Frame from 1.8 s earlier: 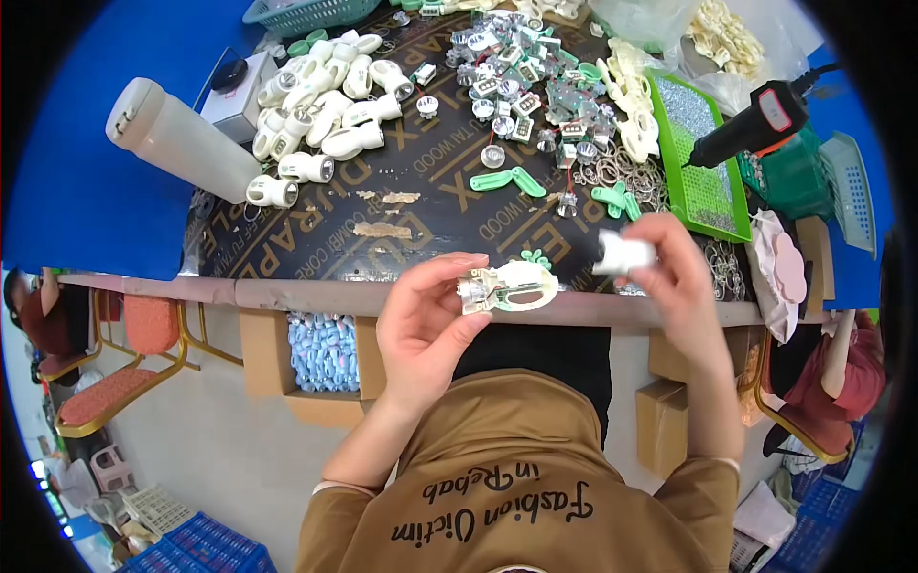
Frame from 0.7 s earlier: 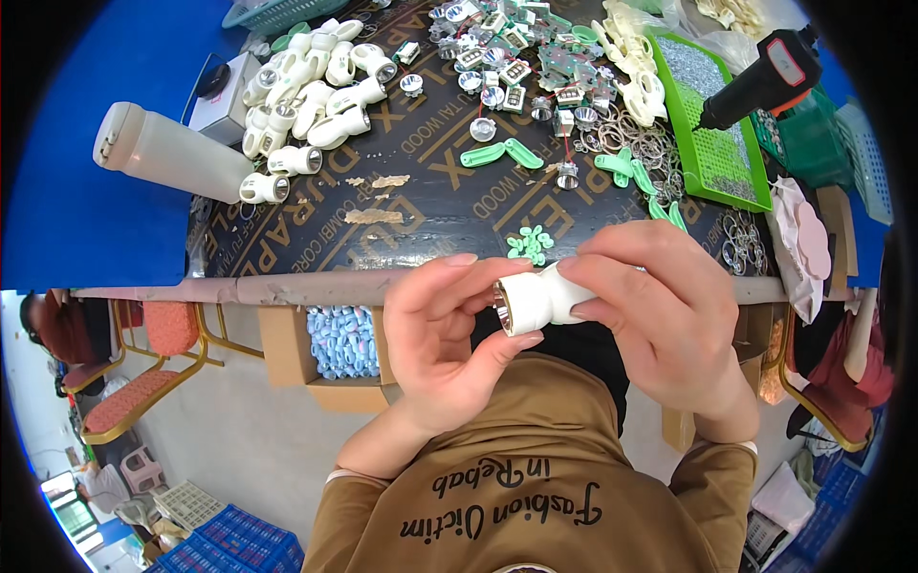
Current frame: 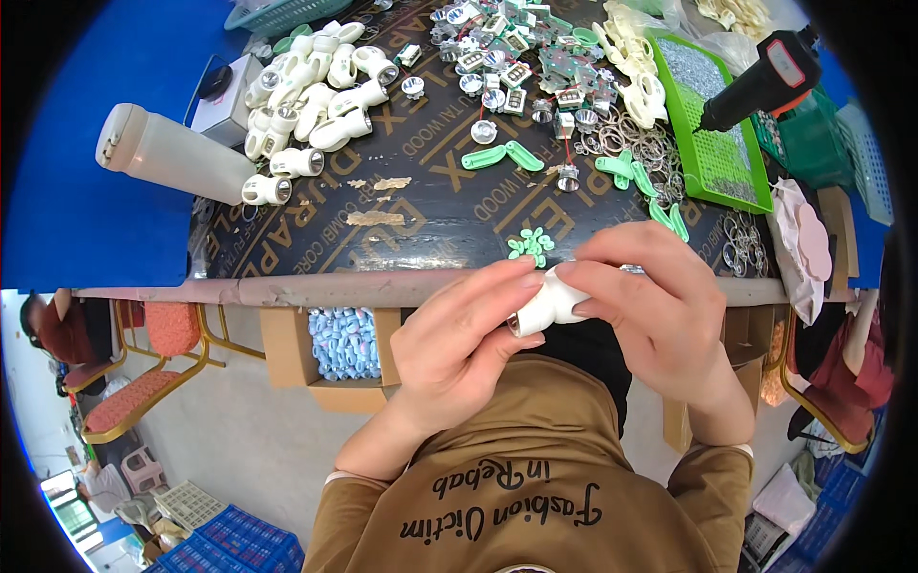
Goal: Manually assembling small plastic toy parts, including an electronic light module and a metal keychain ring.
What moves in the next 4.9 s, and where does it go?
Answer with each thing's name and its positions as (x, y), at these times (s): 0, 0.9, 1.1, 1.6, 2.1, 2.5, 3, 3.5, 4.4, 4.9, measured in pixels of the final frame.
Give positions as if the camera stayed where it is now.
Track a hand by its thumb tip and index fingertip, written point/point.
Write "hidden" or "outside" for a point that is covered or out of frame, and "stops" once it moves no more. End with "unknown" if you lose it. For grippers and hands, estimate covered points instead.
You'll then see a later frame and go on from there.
white flashlight shell with fitted light module: (545, 309) (517, 372) (505, 364) (488, 313) (515, 274) (508, 277) (506, 285) (507, 333) (525, 340) (540, 341)
white plastic cover half: (552, 298) (521, 363) (506, 358) (486, 309) (512, 271) (505, 273) (502, 284) (505, 336) (525, 347) (541, 349)
metal keychain ring with chain: hidden hidden hidden (671, 147) (616, 248) (603, 272) (566, 300) (555, 311) (556, 327) (568, 328)
left hand: (534, 332)/(530, 280) (549, 377)/(544, 300) (531, 381)/(543, 340) (526, 327)/(523, 288) (565, 290)/(539, 236) (560, 291)/(533, 240) (553, 302)/(534, 248) (501, 333)/(540, 294) (541, 363)/(543, 287) (566, 372)/(551, 296)
right hand: (584, 306)/(571, 270) (548, 366)/(518, 346) (645, 221)/(632, 206) (678, 152)/(676, 154) (651, 237)/(634, 232) (640, 263)/(618, 239) (575, 304)/(580, 294) (572, 318)/(582, 316) (568, 339)/(579, 333) (587, 332)/(595, 336)

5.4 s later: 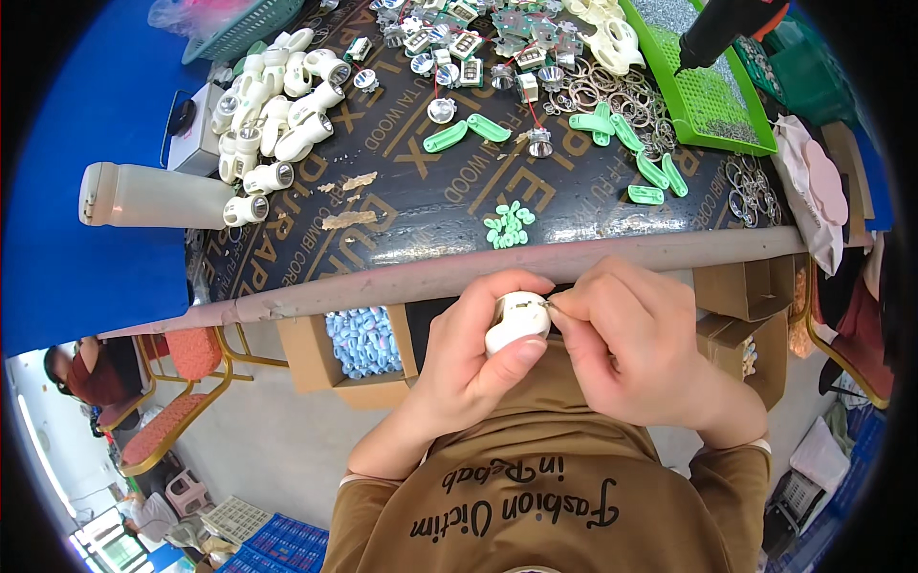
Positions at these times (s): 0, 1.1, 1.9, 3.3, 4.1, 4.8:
white flashlight shell with fitted light module: (518, 322) (510, 347) (519, 327) (551, 283) (538, 306) (549, 318)
white plastic cover half: (518, 328) (507, 352) (519, 332) (551, 287) (541, 308) (549, 321)
metal keychain ring with chain: (548, 304) (547, 324) (549, 311) hidden hidden hidden
left hand: (546, 343)/(530, 284) (476, 344)/(546, 298) (530, 334)/(532, 298) (523, 301)/(520, 233) (554, 335)/(526, 272) (561, 350)/(540, 287)
right hand: (570, 312)/(576, 314) (573, 328)/(574, 327) (573, 316)/(585, 321) (558, 313)/(566, 258) (559, 335)/(546, 281) (573, 324)/(554, 283)

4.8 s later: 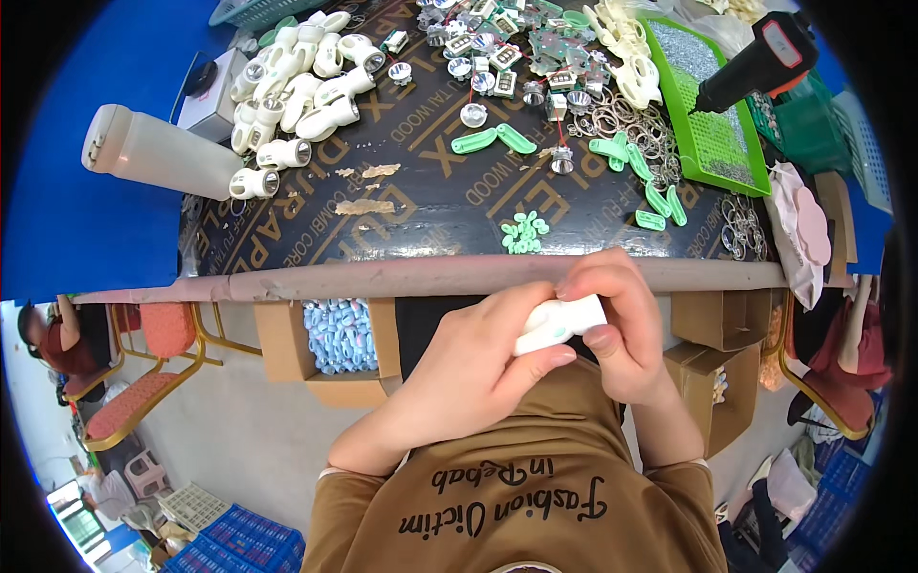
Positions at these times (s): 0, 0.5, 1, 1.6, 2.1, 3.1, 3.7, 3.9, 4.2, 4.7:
white flashlight shell with fitted light module: (559, 324) (538, 293) (265, 55) hidden hidden hidden hidden hidden hidden hidden
white plastic cover half: (559, 327) (538, 294) (265, 55) hidden hidden hidden hidden hidden hidden hidden
white plastic flashlight shell half: hidden hidden hidden hidden hidden (519, 266) (475, 245) (444, 267) (504, 321) (535, 322)
electronic light module with wired reflector: (558, 115) (558, 115) (558, 115) (558, 115) (558, 115) (558, 115) (560, 114) (562, 135) (541, 236) (590, 257)
left hand: (566, 355)/(552, 295) (535, 312)/(517, 265) (272, 61)/(249, 45) (295, 70)/(278, 42) (439, 205)/(442, 192) (533, 279)/(505, 210) (457, 243)/(452, 180) (413, 272)/(440, 188) (469, 342)/(505, 240) (518, 363)/(515, 267)
right hand: (586, 330)/(568, 291) (570, 292)/(564, 261) unknown

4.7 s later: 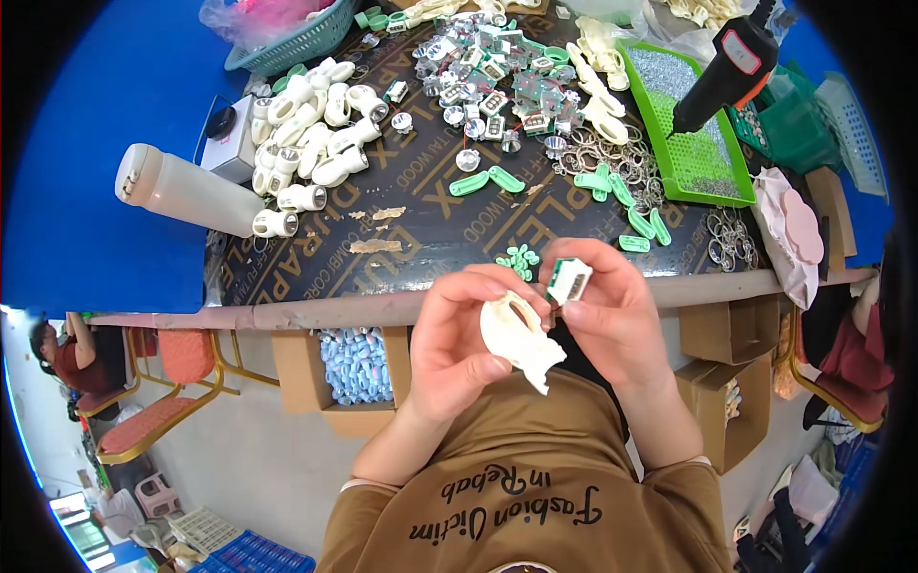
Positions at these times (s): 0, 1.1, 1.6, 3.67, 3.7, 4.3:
electronic light module with wired reflector: (569, 281) (537, 311) (525, 320) (512, 343) (512, 344) (538, 311)
left hand: (506, 373)/(501, 292) (529, 363)/(497, 304) (530, 363)/(494, 308) (545, 363)/(548, 322) (545, 364)/(547, 321) (522, 328)/(535, 323)
right hand: (568, 310)/(560, 246) (542, 322)/(542, 290) (528, 340)/(537, 314) (515, 296)/(520, 301) (517, 297)/(524, 300) (556, 308)/(558, 299)

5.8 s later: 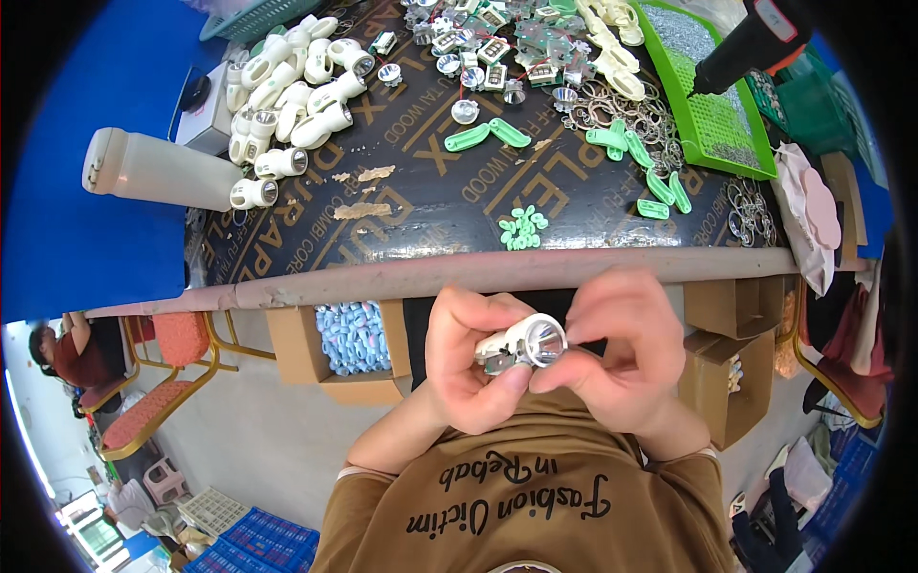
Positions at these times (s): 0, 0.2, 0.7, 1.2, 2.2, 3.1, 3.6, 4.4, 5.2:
white plastic flashlight shell half: (509, 345) (523, 326) (521, 321) (526, 311) (512, 352) (525, 386) (404, 231) (457, 233) (493, 219)
electronic light module with wired reflector: (519, 352) (524, 341) (524, 334) (533, 317) (520, 357) (529, 380) (399, 228) (453, 228) (491, 218)
left hand: (525, 375)/(500, 318) (539, 359)/(519, 295) (537, 349)/(523, 292) (540, 332)/(531, 278) (532, 374)/(501, 326) (518, 376)/(519, 316) (388, 261)/(366, 224) (430, 280)/(398, 234) (487, 266)/(472, 235)
right hand: (523, 379)/(571, 333) (553, 342)/(566, 319) (559, 330)/(565, 309) (567, 300)/(568, 286) (542, 371)/(567, 321) (541, 370)/(547, 325) (633, 178)/(624, 170) (560, 228)/(564, 222) (549, 241)/(549, 235)

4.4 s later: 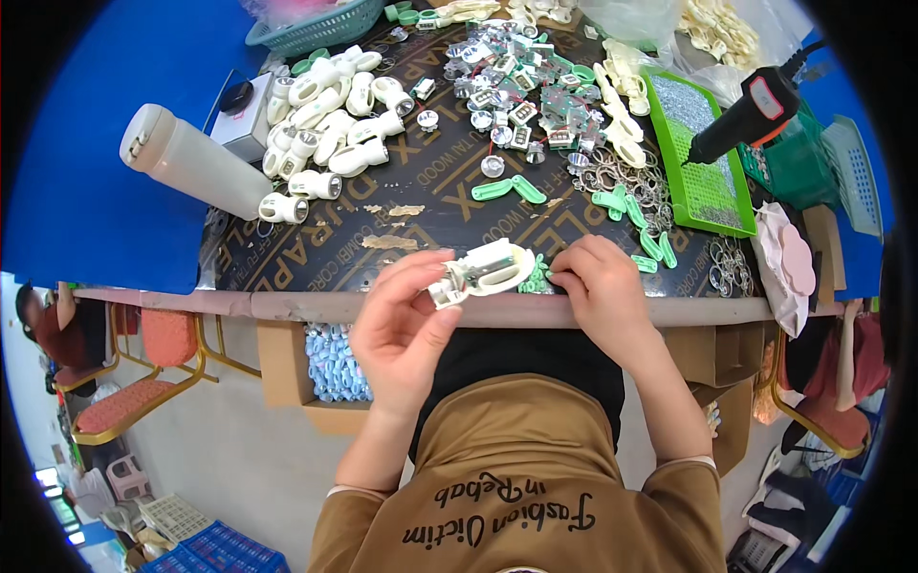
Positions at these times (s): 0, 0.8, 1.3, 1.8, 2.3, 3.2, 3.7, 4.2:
white plastic flashlight shell half: (485, 272) (513, 264) (522, 272) (510, 262) (506, 266) (503, 268) (512, 271) (505, 267)
electronic light module with wired reflector: (482, 268) (512, 263) (523, 274) (507, 265) (502, 266) (499, 268) (507, 271) (500, 267)
left hand: (456, 310)/(435, 267) (503, 303)/(497, 275) (510, 314)/(501, 284) (485, 291)/(478, 263) (478, 294)/(474, 264) stops
right hand: (561, 276)/(565, 271) (557, 285)/(559, 280) (558, 305)/(550, 283) (631, 205)/(626, 197) (621, 195)/(623, 196) (607, 74)/(598, 67) (529, 27)/(523, 25) (550, 14)/(537, 7)

